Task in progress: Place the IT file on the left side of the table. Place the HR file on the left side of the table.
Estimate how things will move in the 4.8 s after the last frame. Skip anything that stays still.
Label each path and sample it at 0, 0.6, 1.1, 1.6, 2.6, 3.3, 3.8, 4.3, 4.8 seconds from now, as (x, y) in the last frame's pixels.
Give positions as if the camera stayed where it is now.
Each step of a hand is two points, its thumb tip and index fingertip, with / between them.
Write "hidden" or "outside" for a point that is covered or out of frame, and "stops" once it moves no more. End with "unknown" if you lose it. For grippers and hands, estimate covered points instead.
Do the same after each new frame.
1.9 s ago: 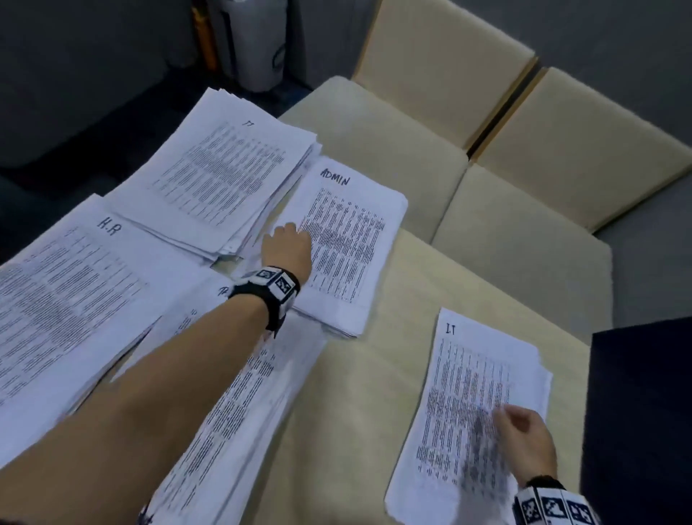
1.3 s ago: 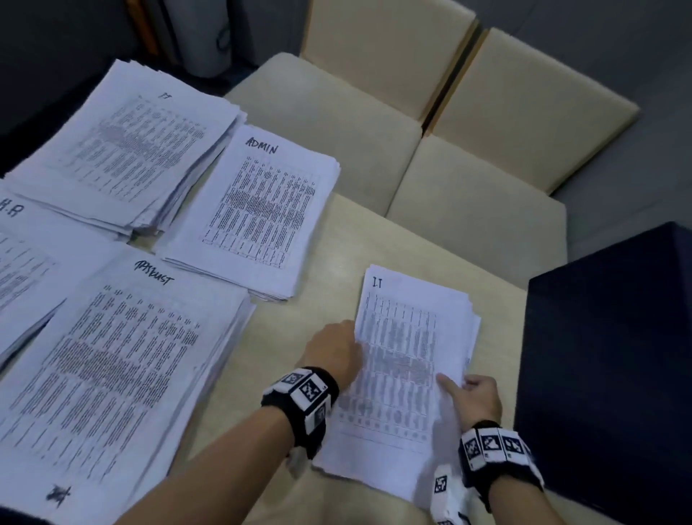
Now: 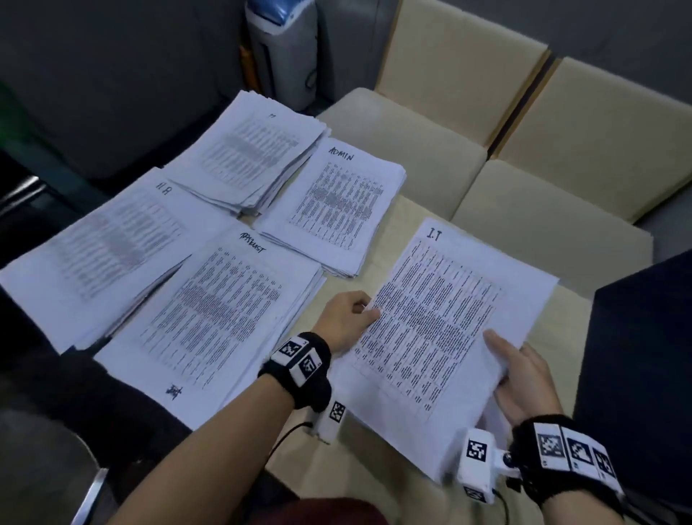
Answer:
printed sheet marked I.T: (432, 330) (152, 282) (201, 139) (224, 149) stops
bunch of sheets marked H.R: hidden (441, 339) (441, 339) (441, 339) (436, 359) (459, 405) (468, 383) (474, 396) (476, 383)
left hand: (380, 309)/(371, 313) (95, 270)/(89, 278) (159, 136)/(160, 141) (192, 152)/(184, 134) (402, 328)/(392, 339) (402, 318)/(390, 330) (394, 335)/(416, 326) (395, 317)/(391, 334) (432, 329)/(405, 322)
right hand: (488, 334)/(482, 322) (319, 345)/(318, 343) unknown

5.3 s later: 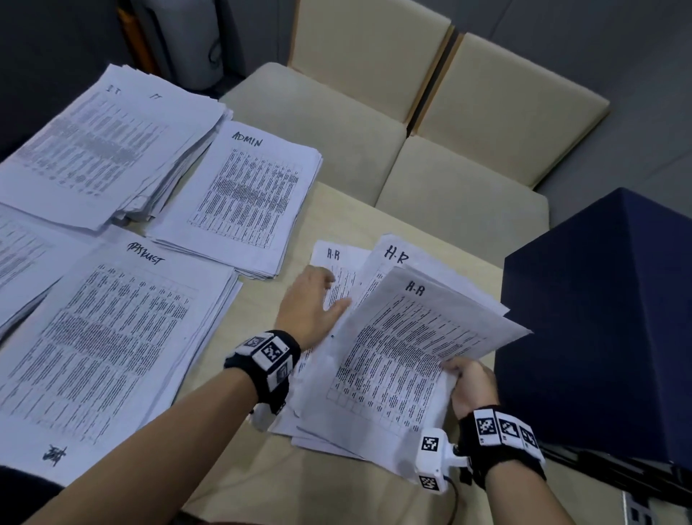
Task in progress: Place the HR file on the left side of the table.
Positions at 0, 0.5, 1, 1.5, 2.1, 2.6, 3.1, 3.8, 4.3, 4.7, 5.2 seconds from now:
bunch of sheets marked H.R: (398, 359) (396, 359) (388, 360) (409, 352) (397, 355) (400, 364) (401, 374) (451, 243) (407, 271) (218, 282) outside
left hand: (347, 299)/(330, 280) (351, 288)/(333, 306) (329, 295)/(313, 312) (325, 286)/(323, 299) (334, 313)/(350, 310) (342, 302)/(327, 316) (327, 311)/(337, 301) (375, 249)/(372, 262) (316, 313)/(319, 320) (129, 343)/(130, 332) outside
right hand: (443, 369)/(443, 355) (441, 364)/(446, 348) (436, 362)/(434, 351) (450, 366)/(455, 345) (447, 347)/(448, 342) (454, 363)/(456, 352) (451, 366)/(451, 359) (497, 281)/(489, 264) (414, 306)/(419, 331) (284, 311)/(276, 307) (212, 387)/(228, 394)

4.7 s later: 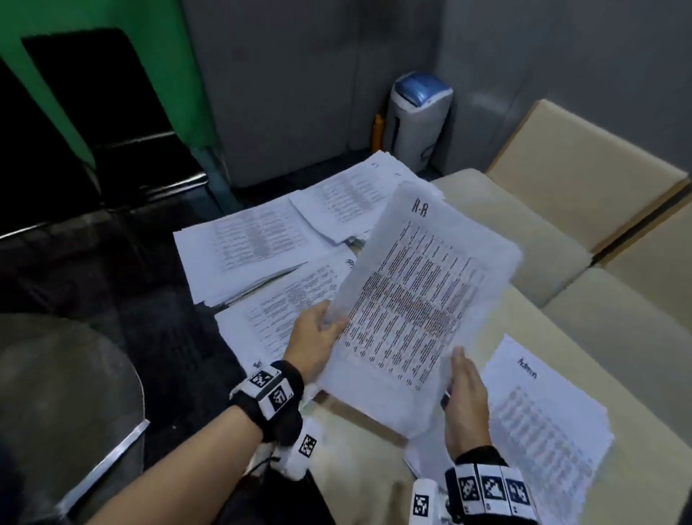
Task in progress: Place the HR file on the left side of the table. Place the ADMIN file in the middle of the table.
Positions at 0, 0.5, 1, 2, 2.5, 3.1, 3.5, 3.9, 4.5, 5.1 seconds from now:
bunch of sheets marked H.R: (413, 306) (246, 246) (264, 251) (274, 241) stops
bunch of sheets marked Admin: (535, 438) (535, 438) (535, 438) (534, 450) (589, 487) (561, 522) (581, 506) (584, 494) (558, 502) outside
left hand: (349, 317)/(348, 311) (201, 241)/(200, 240) (219, 232)/(219, 229) (458, 397)/(459, 388) (472, 416)/(458, 415) (458, 395)/(458, 392) (482, 408)/(474, 391) (507, 420)/(506, 407) (486, 400)/(475, 410) (463, 409)/(439, 386)
right hand: (455, 351)/(444, 347) (355, 385)/(365, 397) (359, 390)/(363, 397) (572, 502)/(592, 523) (583, 521)/outside outside outside outside outside/(607, 524) outside

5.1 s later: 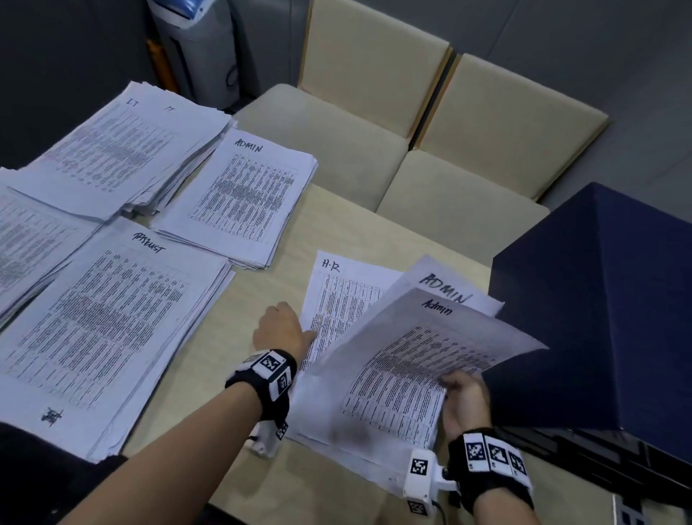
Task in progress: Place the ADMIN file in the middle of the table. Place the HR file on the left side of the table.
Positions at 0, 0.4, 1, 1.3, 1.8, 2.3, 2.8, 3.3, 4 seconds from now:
bunch of sheets marked Admin: (409, 379) (404, 346) (251, 221) (249, 184) (251, 192) stops
thin bunch of sheets marked H.R: (341, 303) (341, 303) (341, 303) (341, 303) (341, 303) (321, 349) (357, 371) (379, 370) (350, 351)
left hand: (315, 329)/(290, 320) (319, 298)/(325, 311) (177, 229)/(185, 230) (192, 180)/(184, 173) (256, 241)/(250, 231) (293, 303)/(289, 306) (308, 311)/(301, 322) (306, 312)/(296, 305) (319, 303)/(329, 293)
right hand: (439, 379)/(453, 367) (432, 359)/(439, 349) (335, 313)/(334, 311) (382, 339)/(380, 336) (375, 341)/(404, 349) (373, 349)/(385, 345) (403, 359)/(398, 354) (431, 384)/(425, 368) (392, 344)/(396, 330)

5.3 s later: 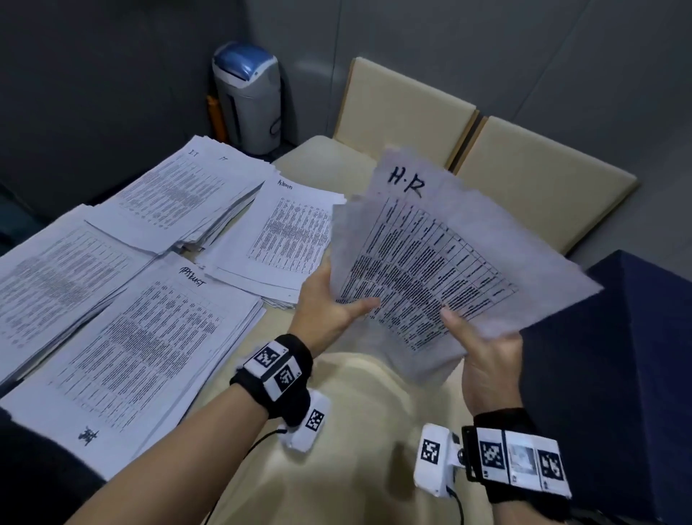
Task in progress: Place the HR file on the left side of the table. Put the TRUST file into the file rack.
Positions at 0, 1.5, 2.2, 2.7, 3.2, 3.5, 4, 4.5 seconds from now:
thin bunch of sheets marked H.R: (432, 271) (66, 290) (60, 283) (60, 283) (60, 283) (60, 283) hidden hidden
paper stack marked TRUST: (143, 352) (162, 359) (184, 381) (315, 336) (391, 364) (361, 343) (414, 495) outside
left hand: (383, 299)/(360, 263) outside (102, 347)/(101, 338) (233, 323)/(243, 313) (339, 348)/(338, 342) (317, 325)/(317, 322) (375, 444)/(368, 433) outside
right hand: (443, 316)/(455, 299) (191, 364)/(197, 386) (190, 381)/(208, 372) (320, 393)/(344, 374) (387, 412)/(405, 396) (398, 466)/(406, 451) outside outside

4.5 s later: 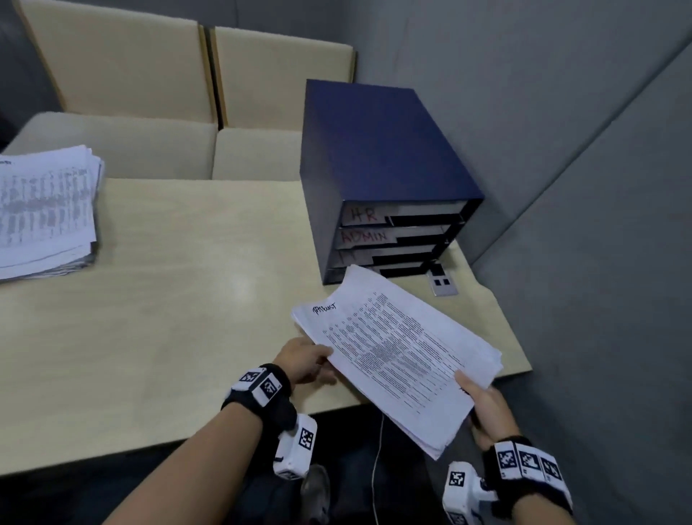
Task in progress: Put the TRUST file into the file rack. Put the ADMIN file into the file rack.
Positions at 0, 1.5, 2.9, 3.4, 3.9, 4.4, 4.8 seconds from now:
paper stack marked TRUST: (395, 355) (426, 308) (418, 320) (407, 336) (391, 291) hidden hidden
left hand: (331, 356)/(332, 356) (312, 349)/(312, 351) (366, 298)/(367, 287) (356, 293)/(356, 292) (264, 379)/(265, 390) (166, 407)/(169, 414) (70, 334)/(71, 340)
right hand: (454, 376)/(448, 370) (474, 339)/(464, 335) (460, 357)/(455, 344) (458, 380)/(446, 378) (411, 314)/(408, 314) (353, 290)/(348, 281) (229, 298)/(223, 301)

